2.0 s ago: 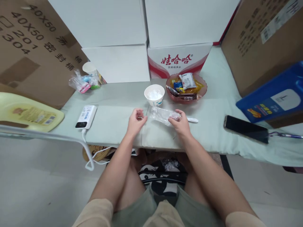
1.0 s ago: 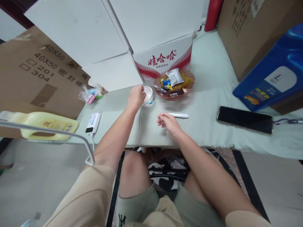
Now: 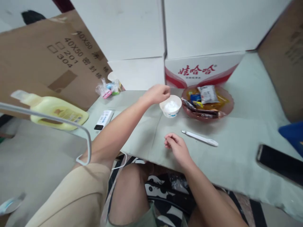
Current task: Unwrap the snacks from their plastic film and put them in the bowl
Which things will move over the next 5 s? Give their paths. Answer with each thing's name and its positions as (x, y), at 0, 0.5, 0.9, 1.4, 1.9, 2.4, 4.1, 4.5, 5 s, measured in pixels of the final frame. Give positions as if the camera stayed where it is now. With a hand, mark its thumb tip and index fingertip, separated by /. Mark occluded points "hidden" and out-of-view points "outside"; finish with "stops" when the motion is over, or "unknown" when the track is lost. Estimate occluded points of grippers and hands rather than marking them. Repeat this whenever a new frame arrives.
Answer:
pink snack packets: (107, 94) (106, 93) (115, 85) (177, 140) (162, 138) (156, 136) (169, 139) (165, 137) (166, 138)
left hand: (165, 96)/(166, 97) (112, 103)/(111, 100) (112, 90)/(113, 90) (171, 144)/(173, 130) (158, 142)/(163, 127) (152, 139)/(155, 132) (167, 133)/(170, 131) (164, 134)/(165, 130) (167, 137)/(169, 132)
right hand: (166, 137)/(165, 139) (163, 138)/(164, 141) (160, 143)/(161, 144) (178, 154)/(193, 127) (170, 153)/(179, 129) (171, 150)/(169, 143) (169, 148)/(174, 130) (171, 147)/(168, 143) (166, 152)/(171, 155)

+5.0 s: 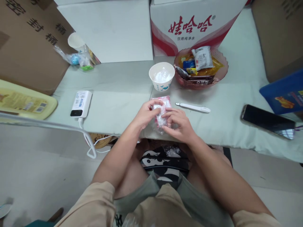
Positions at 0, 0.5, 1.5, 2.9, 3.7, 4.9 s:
pink snack packets: (161, 110) (161, 113) (168, 112) (143, 97) (154, 102) (161, 113)
white utility knife: (193, 107) (193, 107) (193, 107) (188, 104) (183, 105) (189, 105)
left hand: (162, 111)/(163, 106) (161, 106)/(159, 103) (169, 113)/(164, 111) (146, 98)/(135, 93) (157, 103)/(143, 91) (151, 116)/(151, 117)
right hand: (162, 125)/(168, 127) (165, 133)/(170, 109) (168, 118)/(171, 109) (188, 109)/(186, 106) (185, 110)/(183, 105) (167, 120)/(167, 106)

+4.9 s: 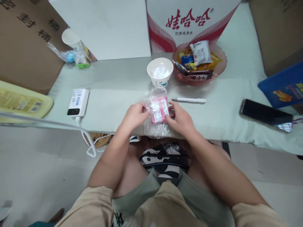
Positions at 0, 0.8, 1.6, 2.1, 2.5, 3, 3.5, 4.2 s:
pink snack packets: (160, 110) (178, 99) (221, 59) (208, 61) (217, 59) stops
clear plastic film: (157, 124) (118, 97) (139, 103) (135, 94) (146, 109) (149, 111) (155, 102) (163, 103)
left hand: (150, 112)/(150, 113) (95, 90)/(99, 90) (128, 91)/(128, 92) (125, 92)/(125, 92) (128, 94)/(124, 90) (129, 120)/(130, 101) (125, 95)/(124, 92) (137, 104)/(131, 90)
right hand: (166, 116)/(166, 103) (182, 106)/(174, 100) (215, 52)/(228, 44) (207, 54)/(215, 41) (169, 137)/(163, 130) (176, 113)/(180, 118) (181, 107)/(180, 106) (192, 98)/(193, 102)

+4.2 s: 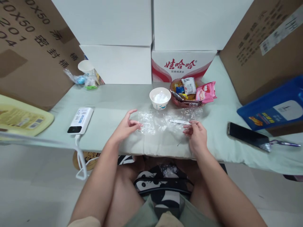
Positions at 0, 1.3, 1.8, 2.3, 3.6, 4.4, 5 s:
clear plastic film: (165, 124) (155, 131) (156, 135) (158, 132) (158, 134) (157, 133) (154, 131)
left hand: (142, 125)/(136, 111) (140, 124)/(137, 120) (143, 125)/(138, 124) (150, 126)/(152, 126) (150, 121)/(150, 113) (155, 121)/(151, 117) (152, 118)/(150, 112)
right hand: (189, 121)/(189, 123) (175, 149)/(166, 138) (162, 133)/(166, 116) (160, 121)/(163, 120) (162, 136)/(157, 127) (159, 131)/(157, 132) (168, 127)/(175, 112)

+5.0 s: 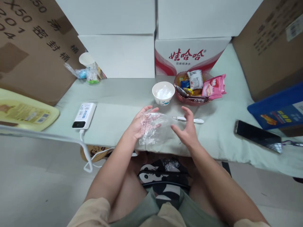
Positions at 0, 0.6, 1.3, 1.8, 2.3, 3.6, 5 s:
clear plastic film: (156, 128) (165, 123) (162, 124) (165, 123) (167, 118) (168, 129) (160, 90)
left hand: (154, 115)/(152, 108) (156, 118)/(156, 113) (154, 120)/(154, 116) (154, 125)/(153, 119) (152, 118)/(147, 108) (168, 128)/(163, 125) (151, 115)/(150, 119)
right hand: (171, 125)/(179, 108) (174, 118)/(180, 112) (173, 122)/(172, 118) (173, 123)/(175, 113) (173, 120)/(177, 122) (171, 120)/(171, 121) (161, 85)/(158, 86)

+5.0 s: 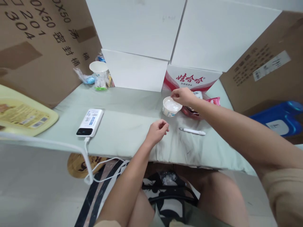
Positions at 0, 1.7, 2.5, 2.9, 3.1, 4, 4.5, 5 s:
film-wrapped green snack: (101, 84) (100, 92) (132, 112) (123, 115) (133, 114) (192, 130) (188, 131) (185, 134)
left hand: (169, 125)/(167, 129) (160, 140)/(163, 137) (159, 142)/(156, 147) (156, 144)/(156, 148) (157, 146)/(152, 151) (189, 121)/(186, 120) (184, 126)/(179, 117) (185, 127)/(178, 122)
right hand: (174, 100)/(170, 100) (102, 101)/(106, 98) (138, 120)/(139, 102) (126, 120)/(120, 112) (135, 118)/(132, 112) (199, 135)/(200, 125) (198, 148)/(198, 129) (194, 145)/(192, 134)

